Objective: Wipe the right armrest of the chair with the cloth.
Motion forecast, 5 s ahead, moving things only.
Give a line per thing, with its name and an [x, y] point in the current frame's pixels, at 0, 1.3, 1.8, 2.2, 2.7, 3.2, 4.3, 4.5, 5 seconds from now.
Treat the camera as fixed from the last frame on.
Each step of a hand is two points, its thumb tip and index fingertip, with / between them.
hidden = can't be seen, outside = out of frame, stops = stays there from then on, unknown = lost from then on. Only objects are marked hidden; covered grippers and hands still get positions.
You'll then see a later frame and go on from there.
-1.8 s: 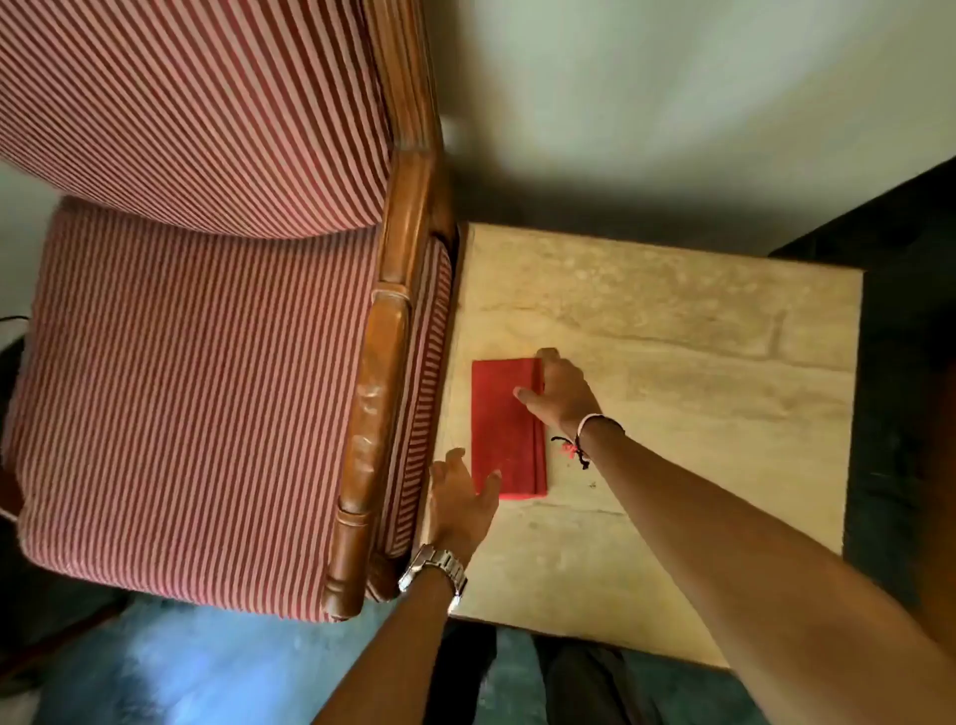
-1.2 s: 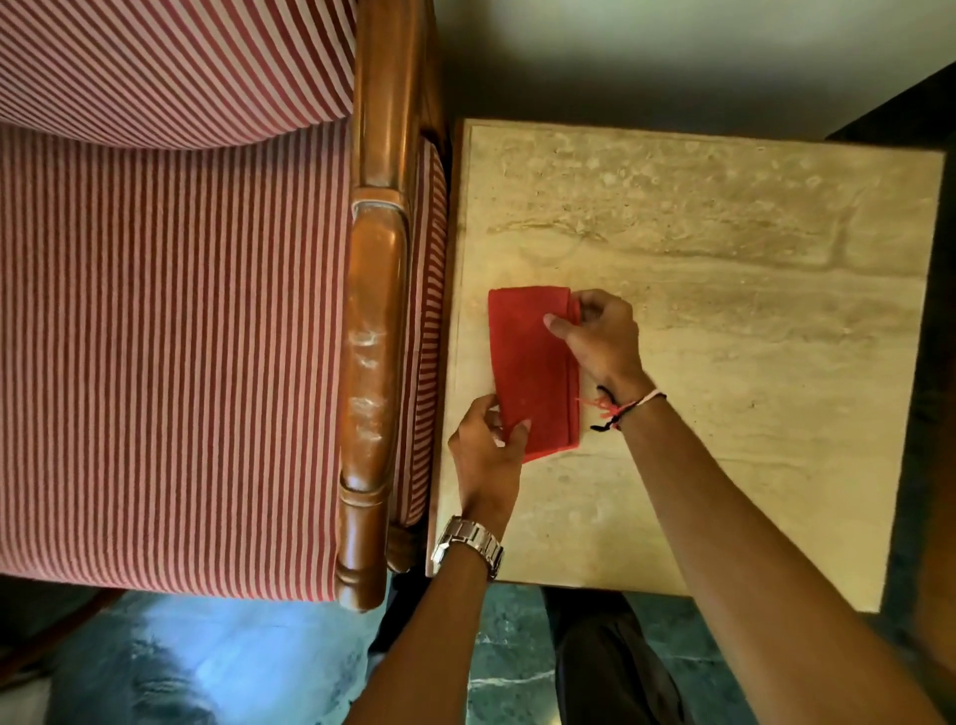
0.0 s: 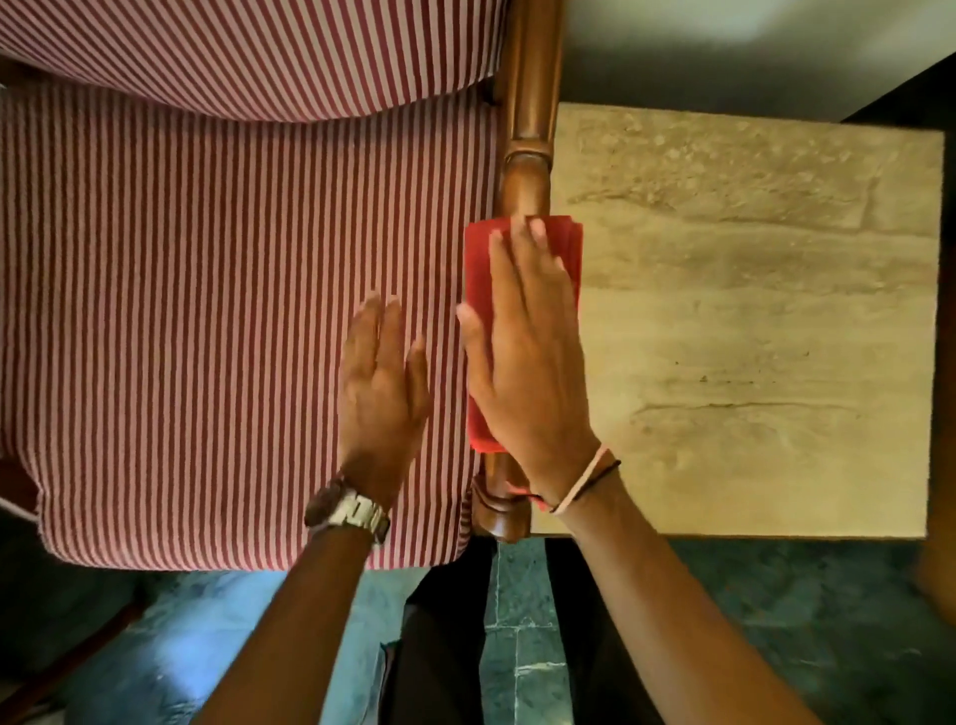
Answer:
folded red cloth: [521, 332] [520, 325] [520, 302] [520, 313] [519, 324] [517, 346] [525, 346] [521, 346] [487, 253]
left hand: [414, 340]/[387, 298] [404, 347]/[387, 300] [404, 346]/[388, 300] [406, 346]/[385, 300] [407, 346]/[385, 300] [406, 347]/[386, 300] [413, 339]/[430, 333] [507, 398]/[490, 392] [457, 288]/[444, 300]
right hand: [469, 303]/[506, 237] [484, 317]/[521, 253] [486, 294]/[516, 225] [484, 313]/[520, 249] [485, 324]/[514, 258] [480, 350]/[504, 278] [520, 306]/[569, 249] [559, 256]/[599, 230] [529, 132]/[549, 139]

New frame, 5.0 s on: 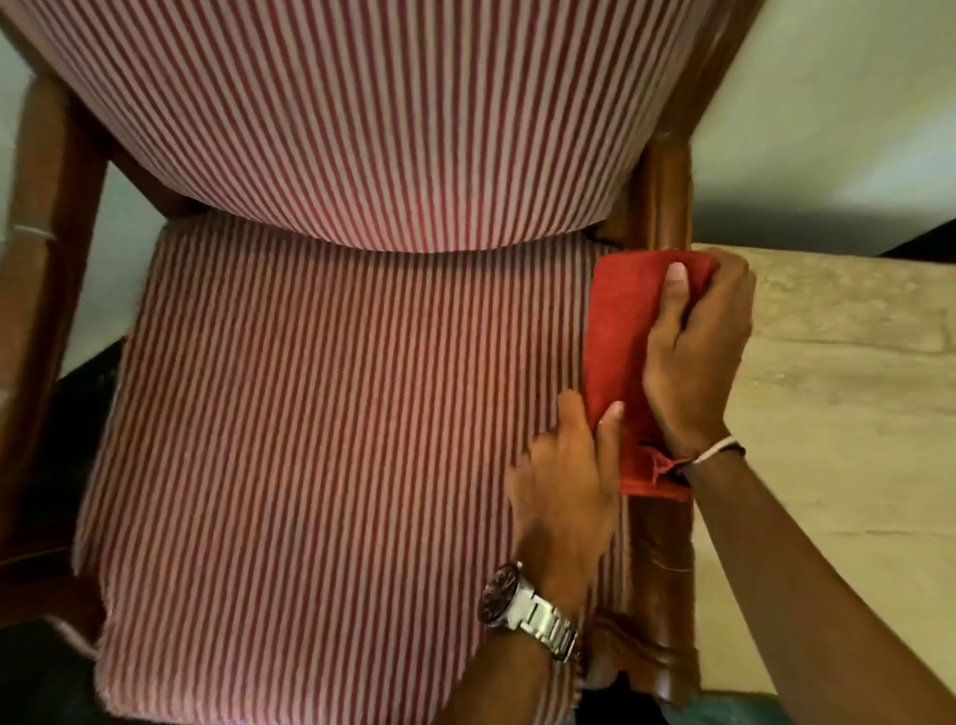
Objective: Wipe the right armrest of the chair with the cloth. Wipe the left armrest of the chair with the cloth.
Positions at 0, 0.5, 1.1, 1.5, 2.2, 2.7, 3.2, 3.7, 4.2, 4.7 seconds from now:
folded red cloth: [642, 374] outside outside outside outside outside outside outside stops
left hand: [622, 409]/[588, 418] outside outside [31, 387]/outside [48, 332]/[32, 268] [42, 324]/[23, 259] [41, 337]/[16, 273] [43, 300]/[18, 232] [36, 303]/[5, 235] [44, 305]/[18, 236]
right hand: [685, 268]/[690, 272] [27, 192]/[40, 204] outside/[16, 269] [255, 425]/[289, 371] [265, 425]/[296, 373] stops

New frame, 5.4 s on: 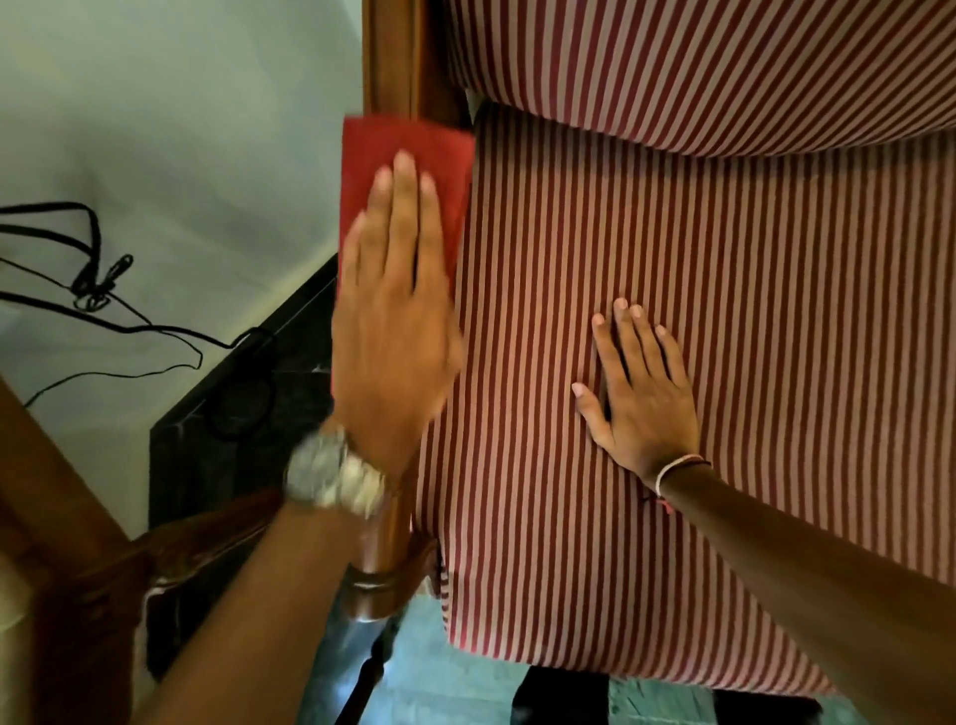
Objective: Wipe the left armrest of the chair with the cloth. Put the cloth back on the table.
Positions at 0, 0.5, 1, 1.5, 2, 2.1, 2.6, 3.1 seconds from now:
folded red cloth: [400, 257] [401, 225] [395, 359] [458, 373] outside outside outside outside
left hand: [434, 276]/[406, 184] [435, 237]/[405, 136] [383, 388]/[328, 328] [439, 465]/[415, 459] outside outside outside outside
right hand: [583, 378]/[608, 317] [581, 380]/[608, 318] [520, 293]/[510, 273] [472, 295]/[474, 280] outside outside outside outside

